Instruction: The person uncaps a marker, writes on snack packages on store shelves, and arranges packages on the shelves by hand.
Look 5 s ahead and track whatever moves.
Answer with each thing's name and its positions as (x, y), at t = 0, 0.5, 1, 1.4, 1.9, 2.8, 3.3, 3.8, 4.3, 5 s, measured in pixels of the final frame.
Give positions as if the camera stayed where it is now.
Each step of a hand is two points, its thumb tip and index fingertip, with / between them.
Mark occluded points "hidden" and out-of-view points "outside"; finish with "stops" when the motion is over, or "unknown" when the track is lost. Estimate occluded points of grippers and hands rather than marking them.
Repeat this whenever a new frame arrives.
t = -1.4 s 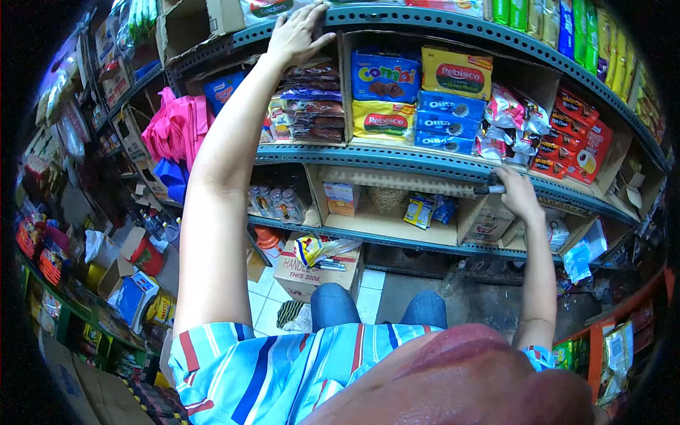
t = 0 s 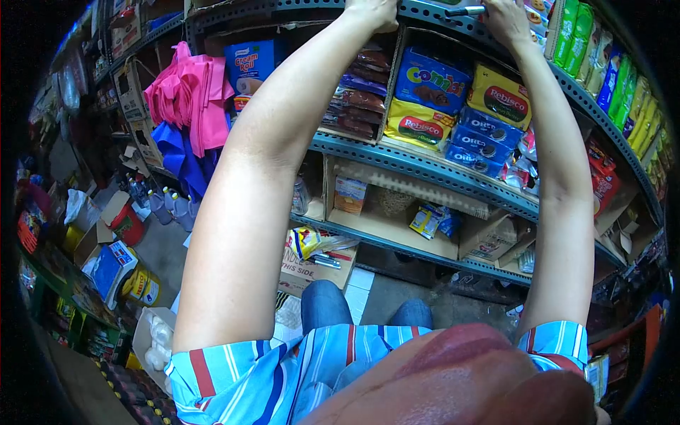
silver marker pen: (465, 12) (465, 20) (472, 23) outside outside outside outside (482, 64) (493, 132) (503, 123)
left hand: (388, 17)/outside (389, 19)/outside (387, 11)/outside (390, 11)/outside (387, 12)/outside (389, 17)/outside (386, 17)/outside (388, 18)/outside (389, 16)/outside (401, 22)/outside
right hand: (481, 9)/outside (475, 10)/outside (481, 6)/outside (473, 8)/outside (466, 7)/outside (474, 6)/outside (475, 6)/outside (519, 28)/(521, 27) (477, 136)/(476, 137) (506, 120)/(499, 120)

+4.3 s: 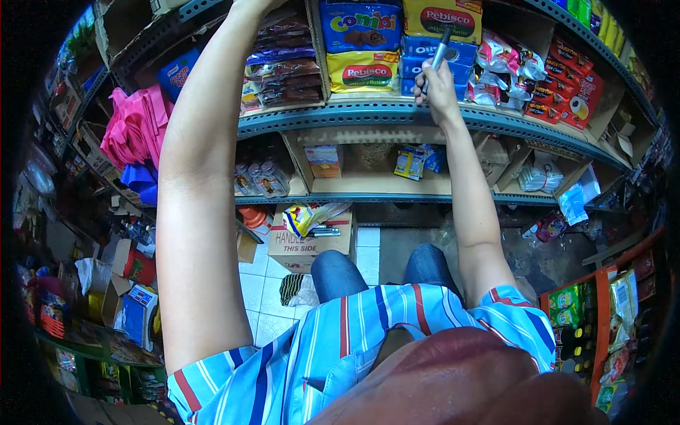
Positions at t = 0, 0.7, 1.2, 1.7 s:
silver marker pen: (440, 53) (448, 41) stops
right hand: (423, 62)/(423, 64) (450, 37)/(442, 39) stops

